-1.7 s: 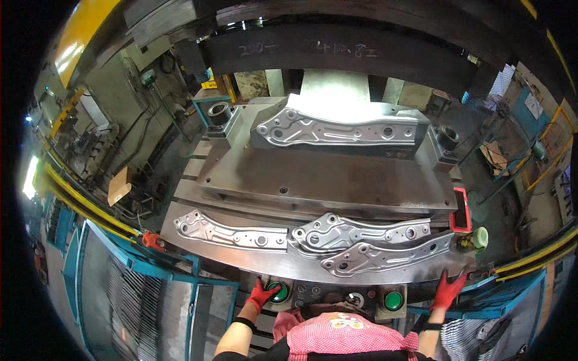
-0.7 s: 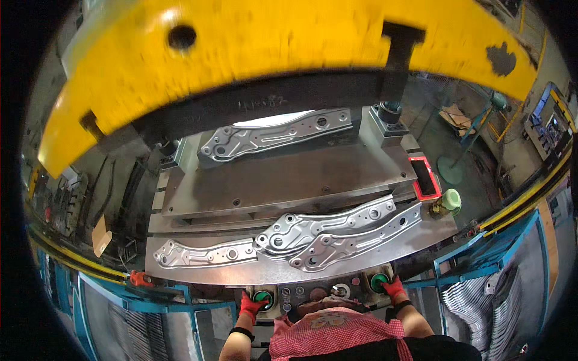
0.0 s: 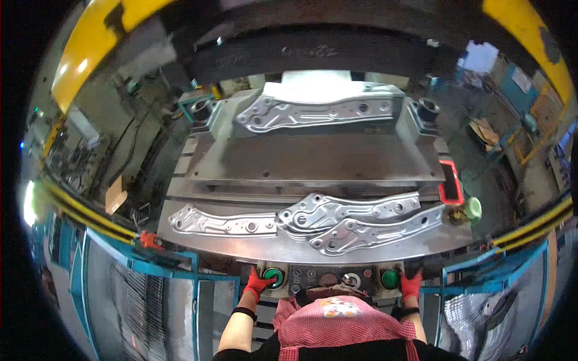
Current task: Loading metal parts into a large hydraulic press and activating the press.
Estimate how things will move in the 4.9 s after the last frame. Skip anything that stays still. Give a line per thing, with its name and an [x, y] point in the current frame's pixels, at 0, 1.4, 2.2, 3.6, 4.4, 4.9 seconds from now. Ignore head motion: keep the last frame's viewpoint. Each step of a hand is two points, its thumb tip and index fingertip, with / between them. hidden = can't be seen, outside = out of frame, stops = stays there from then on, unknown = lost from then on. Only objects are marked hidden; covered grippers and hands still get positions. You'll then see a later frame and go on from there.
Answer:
stamped silver metal bracket: [314, 113] [309, 113] [216, 222] stops
stamped silver metal bracket: [377, 235] [379, 233] [382, 232] [313, 115] stops
left hand: [275, 280]/[252, 267] [314, 111]/[319, 99] [203, 219]/[212, 209] [232, 281]/[219, 266] [273, 275]/[254, 269] [278, 280]/[252, 266]
right hand: [399, 274]/[421, 265] [389, 244]/[392, 218] [394, 244]/[397, 215] [321, 128]/[304, 93] [435, 256]/[454, 251] [391, 279]/[409, 271]

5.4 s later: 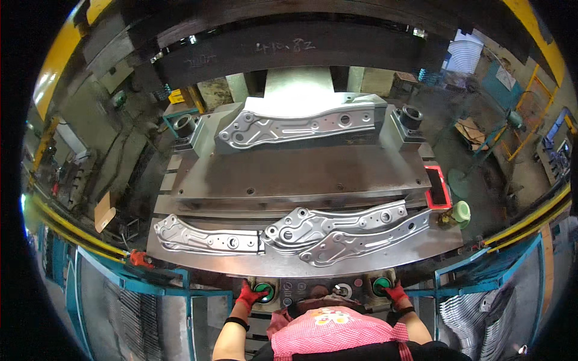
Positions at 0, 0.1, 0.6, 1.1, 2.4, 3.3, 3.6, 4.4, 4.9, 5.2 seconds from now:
stamped silver metal bracket: [296, 126] [296, 126] [296, 126] hidden [297, 130] [205, 233] stops
stamped silver metal bracket: [365, 245] [365, 245] [365, 245] [365, 245] [370, 243] [367, 244] [366, 245] [343, 210] [301, 127] [303, 128]
left hand: [268, 293]/[244, 278] [268, 292]/[244, 278] [269, 293]/[242, 279] [267, 292]/[243, 277] [292, 127]/[294, 122] [201, 229]/[203, 214] [304, 274]/[298, 264] [260, 230]/[258, 215] [212, 268]/[208, 258] [222, 278]/[208, 270]
right hand: [380, 290]/[397, 279] [381, 289]/[399, 277] [379, 290]/[399, 278] [378, 289]/[398, 278] [375, 257]/[374, 228] [374, 259]/[373, 230] [372, 259]/[372, 230] [362, 226]/[354, 196] [301, 122]/[283, 110] [307, 139]/[290, 110]

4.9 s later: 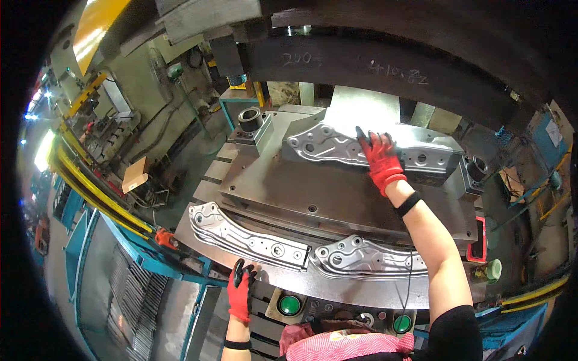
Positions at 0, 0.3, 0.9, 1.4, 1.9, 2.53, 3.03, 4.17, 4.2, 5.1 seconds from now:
stamped silver metal bracket: [368, 151] [371, 152] [367, 150] [367, 150] [367, 150] [367, 150] [366, 153] [244, 235] stops
stamped silver metal bracket: [379, 258] [379, 258] [379, 258] [379, 258] [379, 258] [379, 258] [382, 263] [399, 268] [399, 269] [366, 150]
left hand: [246, 273]/[242, 261] [251, 283]/[237, 271] [289, 303]/[264, 287] [289, 304]/[265, 284] [288, 301]/[266, 282] [238, 272]/[213, 261] [358, 170]/[362, 140] [230, 226]/[243, 217] [232, 227]/[244, 217] [237, 284]/[230, 266]
right hand: [373, 147]/[359, 131] [375, 166]/[366, 133] [415, 321]/[430, 316] [394, 322]/[411, 315] [395, 322]/[413, 315] [429, 305]/[459, 292] [388, 287]/[394, 250] [404, 293]/[413, 255] [405, 293]/[412, 255] [367, 161]/[359, 129]

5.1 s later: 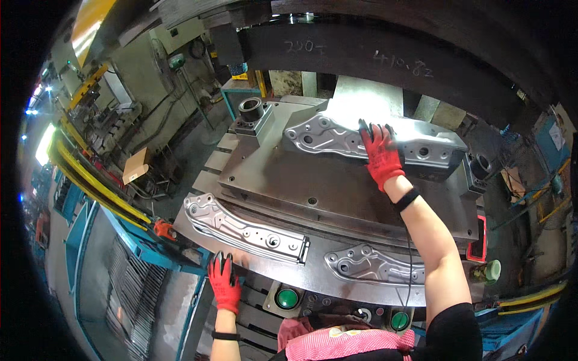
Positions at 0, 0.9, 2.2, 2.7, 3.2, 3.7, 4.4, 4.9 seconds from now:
stamped silver metal bracket: [370, 143] [372, 141] [372, 141] [372, 141] [353, 150] [252, 222] stops
stamped silver metal bracket: [393, 268] [393, 268] [393, 268] [390, 266] [393, 266] [398, 263] [395, 148] [375, 145]
left hand: [236, 275]/[229, 258] [289, 295]/[269, 276] [290, 293]/[271, 273] [341, 188]/[349, 159] [351, 152]/[359, 145] [235, 220]/[246, 207] [247, 240]/[236, 221] [238, 277]/[222, 263]
right hand: [371, 154]/[364, 122] [404, 323]/[416, 319] [401, 320]/[412, 315] [404, 293]/[414, 256] [399, 293]/[404, 255] [407, 288]/[409, 252] [396, 169]/[400, 130] [379, 164]/[376, 125]

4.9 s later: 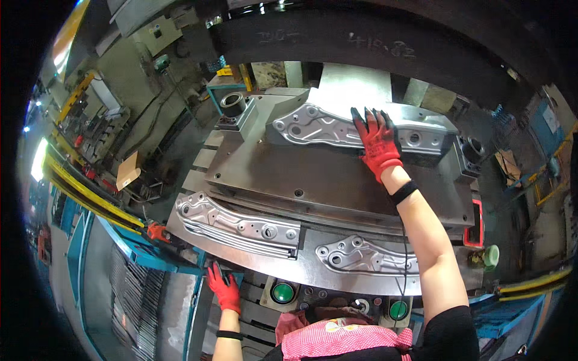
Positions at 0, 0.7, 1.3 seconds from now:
stamped silver metal bracket: [359, 133] [348, 129] [348, 129]
left hand: [231, 276]/[214, 264] [284, 291]/[261, 269] [281, 290]/[259, 268]
right hand: [363, 151]/[357, 112] [392, 310]/[412, 300] [390, 308]/[412, 301]

